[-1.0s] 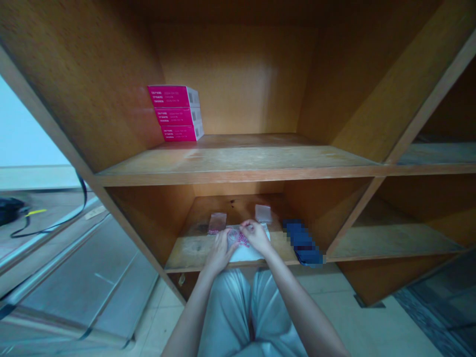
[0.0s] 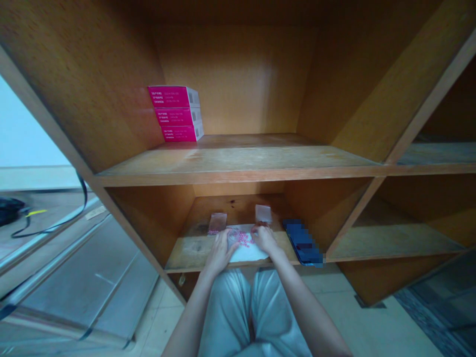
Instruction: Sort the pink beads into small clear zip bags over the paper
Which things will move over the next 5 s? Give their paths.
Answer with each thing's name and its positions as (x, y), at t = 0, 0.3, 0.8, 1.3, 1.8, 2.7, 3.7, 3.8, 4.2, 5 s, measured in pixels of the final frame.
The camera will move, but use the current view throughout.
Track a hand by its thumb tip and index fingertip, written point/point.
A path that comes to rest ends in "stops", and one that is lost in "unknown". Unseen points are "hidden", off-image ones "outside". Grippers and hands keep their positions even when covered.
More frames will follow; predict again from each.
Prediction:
right hand: (254, 234)/(252, 234) (251, 229)/(247, 229) (245, 227)/(240, 231) (257, 235)/(255, 242) (255, 235)/(251, 237) (242, 227)/(238, 233) (258, 238)/(254, 240) (257, 236)/(253, 238) (257, 223)/(255, 222) (248, 233)/(245, 233)

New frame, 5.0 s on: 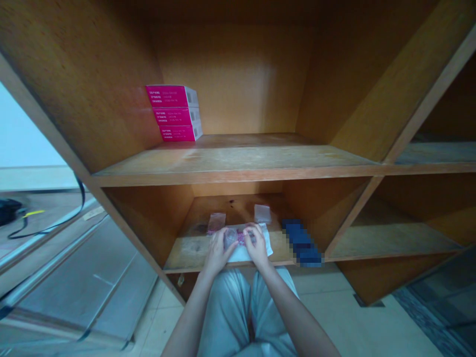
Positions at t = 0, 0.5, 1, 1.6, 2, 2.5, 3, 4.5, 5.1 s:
clear zip bag with pink beads: (231, 237) (231, 238) (233, 249) (234, 250) stops
left hand: (235, 243)/(230, 230) (238, 241)/(230, 227) (230, 236)/(229, 240) (232, 239)/(230, 244) (236, 242)/(236, 246) (235, 242)/(235, 246) (232, 239)/(233, 240) (235, 243)/(235, 246) (234, 242)/(233, 245)
right hand: (247, 233)/(243, 233) (243, 236)/(239, 239) (243, 237)/(240, 239) (243, 238)/(239, 240) (239, 239)/(237, 242) (238, 241)/(235, 243) (242, 236)/(240, 238) (238, 242)/(237, 244) (238, 238)/(237, 245)

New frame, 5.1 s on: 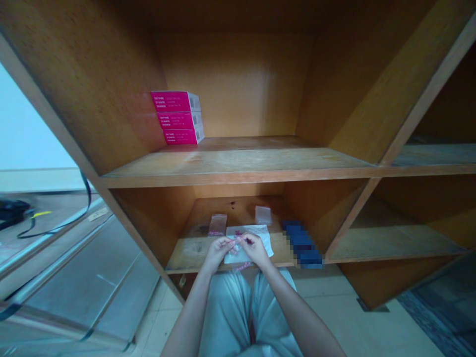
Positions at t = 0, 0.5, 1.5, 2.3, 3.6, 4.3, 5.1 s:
clear zip bag with pink beads: (237, 253) (237, 251) (223, 220) (219, 224) stops
empty clear zip bag: (263, 215) (263, 215) (263, 215) (263, 215) (262, 214) (259, 207) (232, 241)
left hand: (235, 243)/(234, 246) (231, 239)/(234, 245) (217, 216)/(219, 218) (212, 221)/(212, 217) (210, 222)/(213, 220) (201, 220)/(201, 216) (224, 233)/(225, 233)
right hand: (239, 239)/(239, 246) (242, 236)/(245, 249) (246, 233)/(242, 240) (247, 233)/(243, 237) (259, 215)/(262, 216) (267, 216)/(265, 209) (238, 249)/(240, 238)

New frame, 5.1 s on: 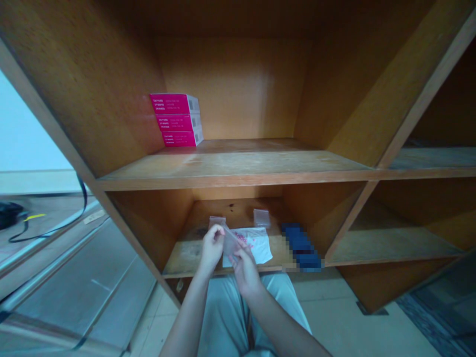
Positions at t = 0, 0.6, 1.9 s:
right hand: (237, 252)/(239, 242) (239, 249)/(232, 238) (229, 239)/(227, 238)

